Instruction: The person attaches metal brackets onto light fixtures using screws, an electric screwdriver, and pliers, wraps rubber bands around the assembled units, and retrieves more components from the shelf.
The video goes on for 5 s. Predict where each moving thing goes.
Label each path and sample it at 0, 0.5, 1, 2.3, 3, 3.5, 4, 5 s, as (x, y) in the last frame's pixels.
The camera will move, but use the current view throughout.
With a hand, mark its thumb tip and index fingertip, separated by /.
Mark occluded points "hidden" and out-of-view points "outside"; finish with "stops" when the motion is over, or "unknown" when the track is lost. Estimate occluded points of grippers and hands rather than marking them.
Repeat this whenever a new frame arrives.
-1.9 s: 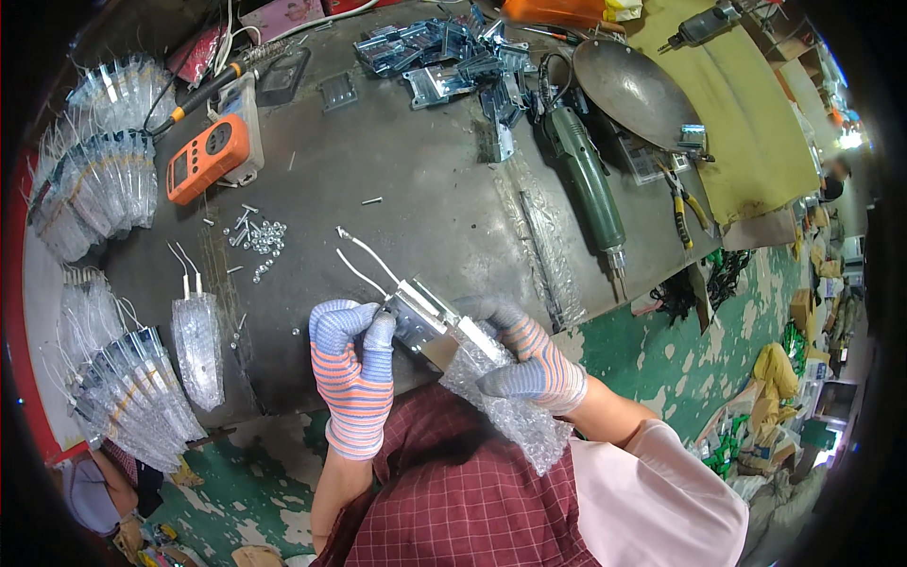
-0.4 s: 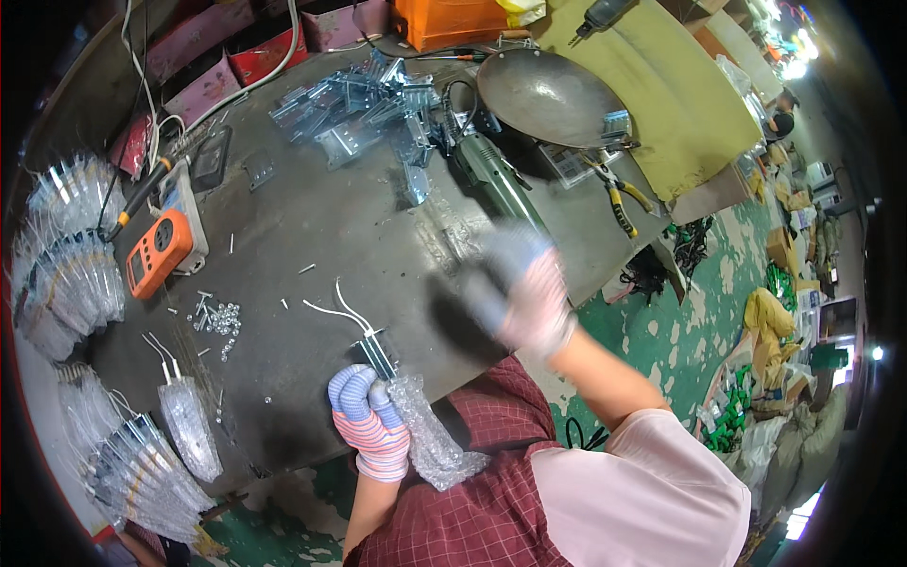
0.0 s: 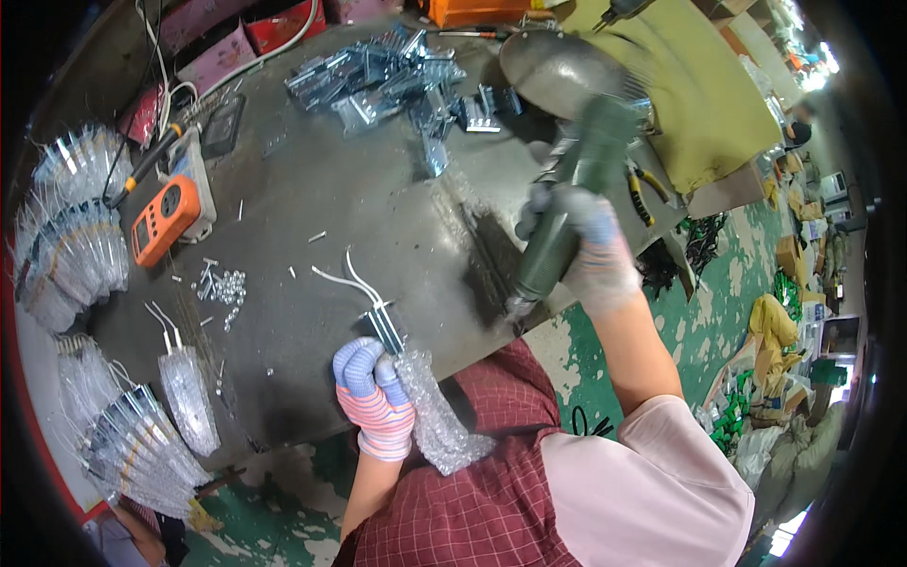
bubble-wrapped light fixture with metal bracket: (419, 386) (425, 392) (424, 391) (423, 395) (425, 397) (424, 396) (422, 399) (394, 345)
green electric screwdriver: (571, 213) (536, 297) (535, 296) (536, 294) (537, 299) (539, 299) (548, 293) (568, 279)
left hand: (385, 355)/(374, 347) (395, 377)/(384, 363) (398, 378)/(385, 366) (379, 381)/(375, 370) (388, 383)/(382, 374) (396, 380)/(387, 375) (431, 411)/(378, 360) (410, 400)/(389, 363)
right hand: (557, 199)/(539, 163) (579, 264)/(550, 248) (571, 270)/(547, 247) (579, 266)/(541, 234) (578, 276)/(558, 246) (576, 281)/(559, 245) (591, 272)/(559, 232) (636, 255)/(591, 202)

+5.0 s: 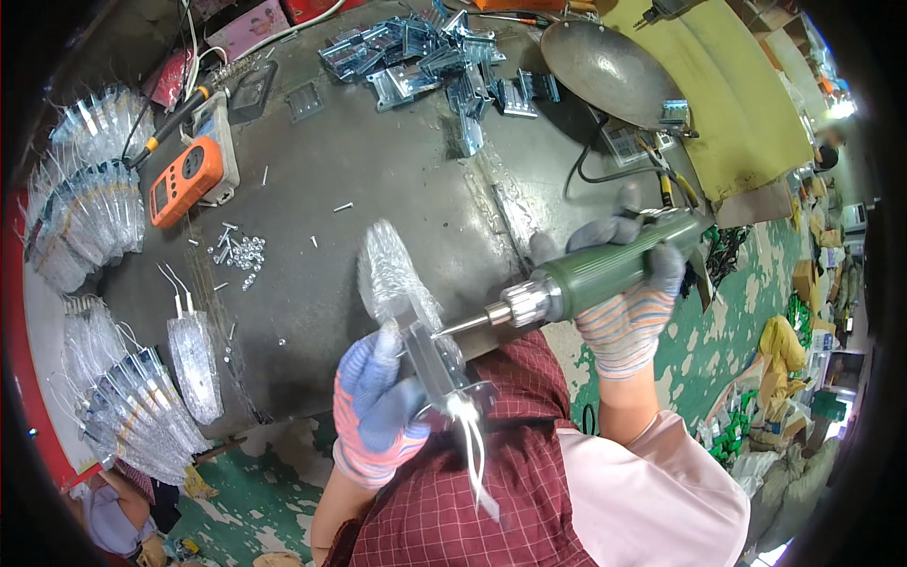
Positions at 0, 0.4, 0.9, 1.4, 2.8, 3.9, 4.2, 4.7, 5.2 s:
bubble-wrapped light fixture with metal bracket: (415, 323) (415, 295) (413, 287) (413, 287) (399, 290) (404, 287) (403, 290) (406, 287) (417, 295)
green electric screwdriver: (602, 272) (570, 284) (573, 283) (569, 286) (584, 292) (593, 271) (594, 267) (604, 267) (532, 200)
left hand: (426, 383)/(408, 342) (411, 373)/(415, 364) (241, 291)/(233, 279) (298, 324)/(293, 313) (406, 363)/(396, 359) (412, 360)/(403, 347) (413, 361)/(404, 350) (410, 359)/(402, 348) (405, 324)/(437, 296)
right hand: (672, 255)/(630, 196) (613, 262)/(582, 231) (617, 260)/(583, 223) (613, 262)/(582, 230) (605, 302)/(606, 236) (686, 264)/(609, 207) (680, 268)/(630, 215) (674, 237)/(622, 211) (523, 215)/(517, 171)

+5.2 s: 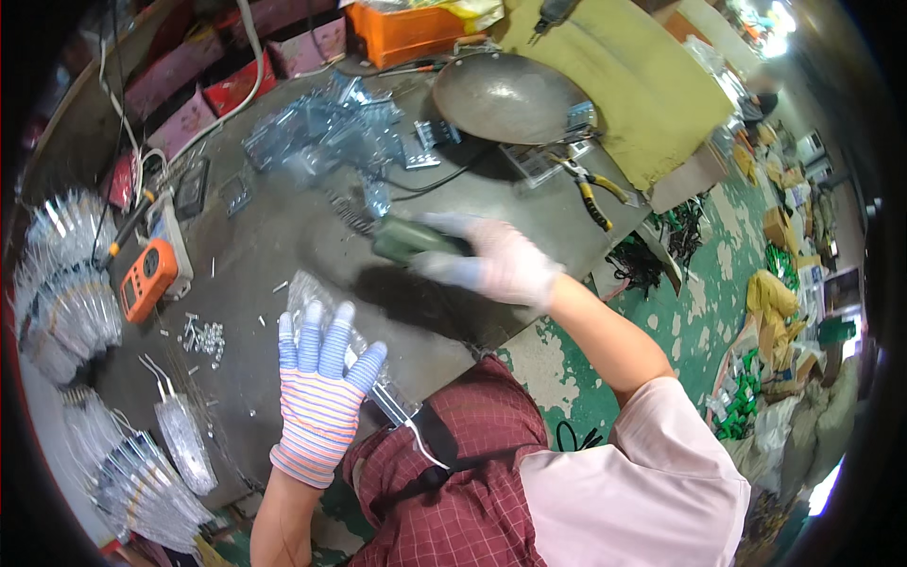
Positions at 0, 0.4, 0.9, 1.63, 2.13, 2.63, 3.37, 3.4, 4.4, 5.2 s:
bubble-wrapped light fixture with metal bracket: (354, 354) (317, 406) (359, 431) (355, 445) (355, 449) (366, 444) (331, 430) (332, 429) (363, 433) (342, 435)
green electric screwdriver: (432, 248) (429, 225) stops
yellow-handled pliers: (591, 187) (591, 187) (596, 208) (377, 383) (371, 380) (379, 380) (344, 401) (345, 395) (370, 373) (362, 381)
left hand: (351, 382)/(370, 351) (318, 427)/(310, 388) (326, 438)/(350, 383) (337, 465)/(337, 402) (339, 468)/(346, 406) (356, 455)/(352, 396) (330, 438)/(265, 379) (334, 447)/(281, 380) (362, 453)/(329, 382) (339, 453)/(324, 388)
right hand: (423, 265)/(420, 223) (504, 204)/(520, 182) (597, 219)/(604, 210) (412, 398)/(406, 371) (417, 386)/(402, 365) (416, 385)/(404, 364) (375, 436)/(373, 407) (380, 425)/(378, 395) (412, 378)/(403, 355) (412, 386)/(402, 359)

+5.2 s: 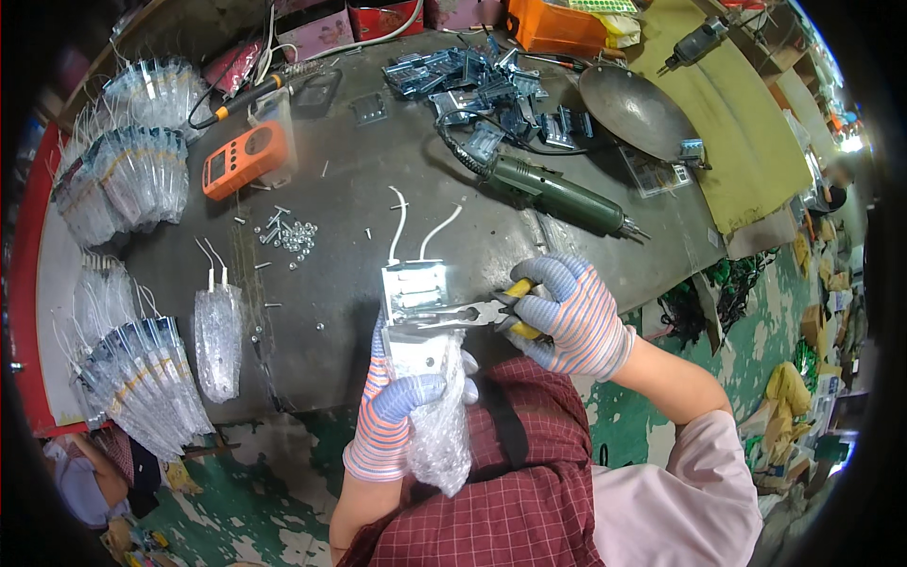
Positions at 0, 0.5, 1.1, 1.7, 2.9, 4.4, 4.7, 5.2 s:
bubble-wrapped light fixture with metal bracket: (428, 371) (443, 393) (427, 354) (404, 354) (442, 273) (432, 301) (541, 428) (401, 304)
yellow-handled pliers: (489, 312) (493, 307) (469, 340) (666, 235) stops
yellow rubber band: hidden hidden hidden hidden hidden (495, 302) (472, 380) (514, 316)
left hand: (438, 384)/(431, 315) (450, 410)/(455, 331) (447, 368)/(354, 300) (372, 331)/(383, 291) (462, 356)/(433, 291) (392, 355)/(423, 317) (479, 454)/(501, 417) (374, 372)/(360, 333)
right hand: (515, 339)/(519, 308) (524, 324)/(523, 300) (478, 375)/(475, 336) (658, 256)/(672, 248) (450, 324)/(441, 299) (511, 273)/(508, 242) (471, 352)/(442, 324) (512, 348)/(475, 205)

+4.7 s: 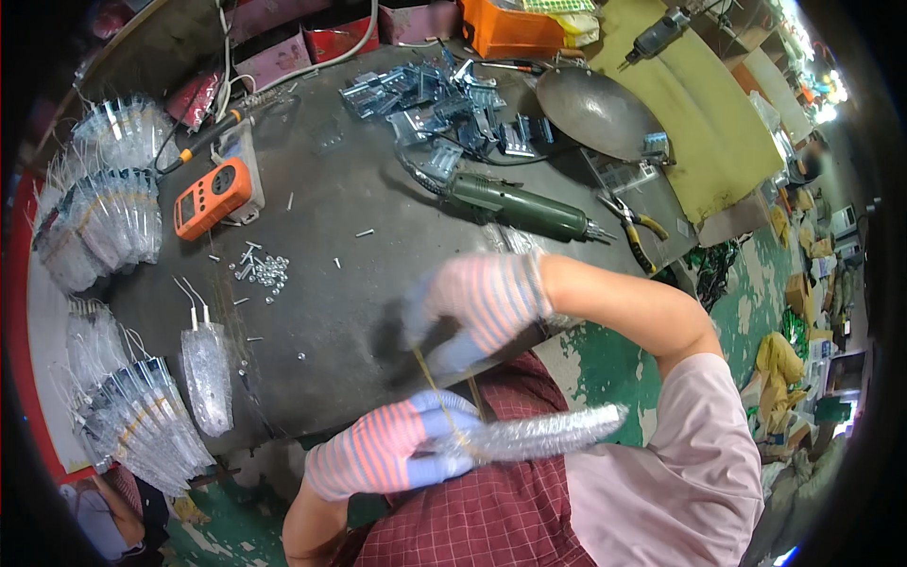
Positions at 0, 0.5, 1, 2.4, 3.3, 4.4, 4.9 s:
bubble-wrapped light fixture with metal bracket: (517, 437) (371, 333) (294, 424) (130, 462) hidden hidden hidden
bunch of bubble-wrapped light fixtures: (145, 421) (145, 421) (145, 421) (145, 421) (127, 380) (117, 206) (115, 201)
yellow rubber band: (446, 397) (476, 342) hidden hidden hidden hidden hidden
left hand: (461, 465)/(478, 429) (353, 400)/(336, 364) (336, 399)/(258, 432) (129, 480)/(112, 451) (121, 430)/(129, 386) (119, 245)/(150, 222) (118, 243)/(147, 216)
right hand: (442, 372)/(414, 346) (475, 374)/(433, 233) (344, 466)/(296, 403) (246, 494)/(214, 464) (156, 438)/(163, 348) (126, 236)/(169, 190) (126, 230)/(173, 176)

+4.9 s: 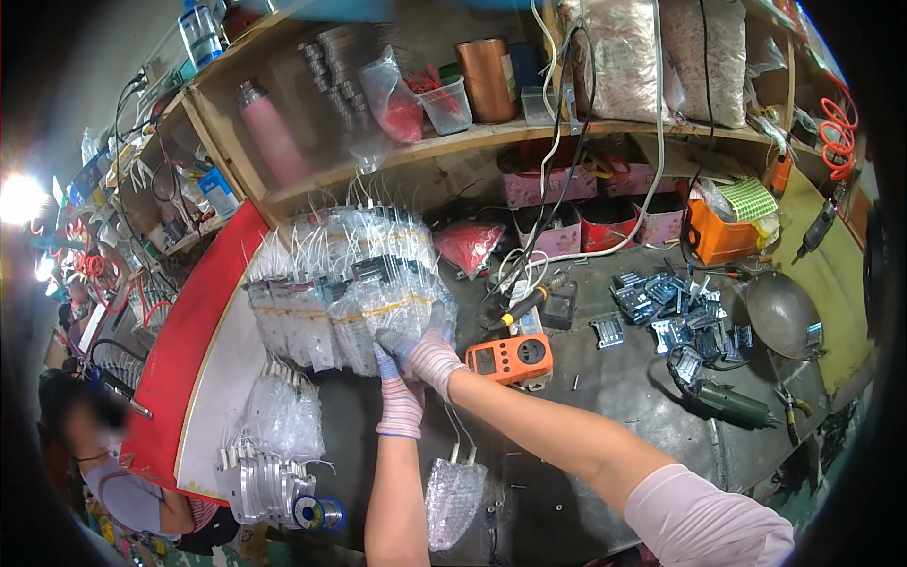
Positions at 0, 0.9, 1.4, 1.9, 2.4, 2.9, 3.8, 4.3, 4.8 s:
bubble-wrapped light fixture: (453, 500) (462, 486) (472, 523) (676, 497) (654, 539) (640, 544) (651, 559) (640, 542) (626, 550)
metal bracket: hidden hidden hidden hidden hidden hidden hidden (673, 482) (628, 505)
left hand: (376, 347)/(402, 332) (473, 488)/(434, 462) (452, 499)/(423, 482) (661, 508)/(649, 501) (603, 513)/(617, 483) (608, 516)/(612, 486) (632, 544)/(642, 530) (626, 521)/(617, 501) (604, 525)/(607, 511)
right hand: (386, 339)/(443, 309) (671, 482)/(663, 475) (662, 512)/(661, 494) (661, 513)/(657, 486) (684, 455)/(681, 442) (708, 306)/(704, 293) (745, 333)/(746, 324) (680, 477)/(686, 466) (635, 502)/(640, 485)

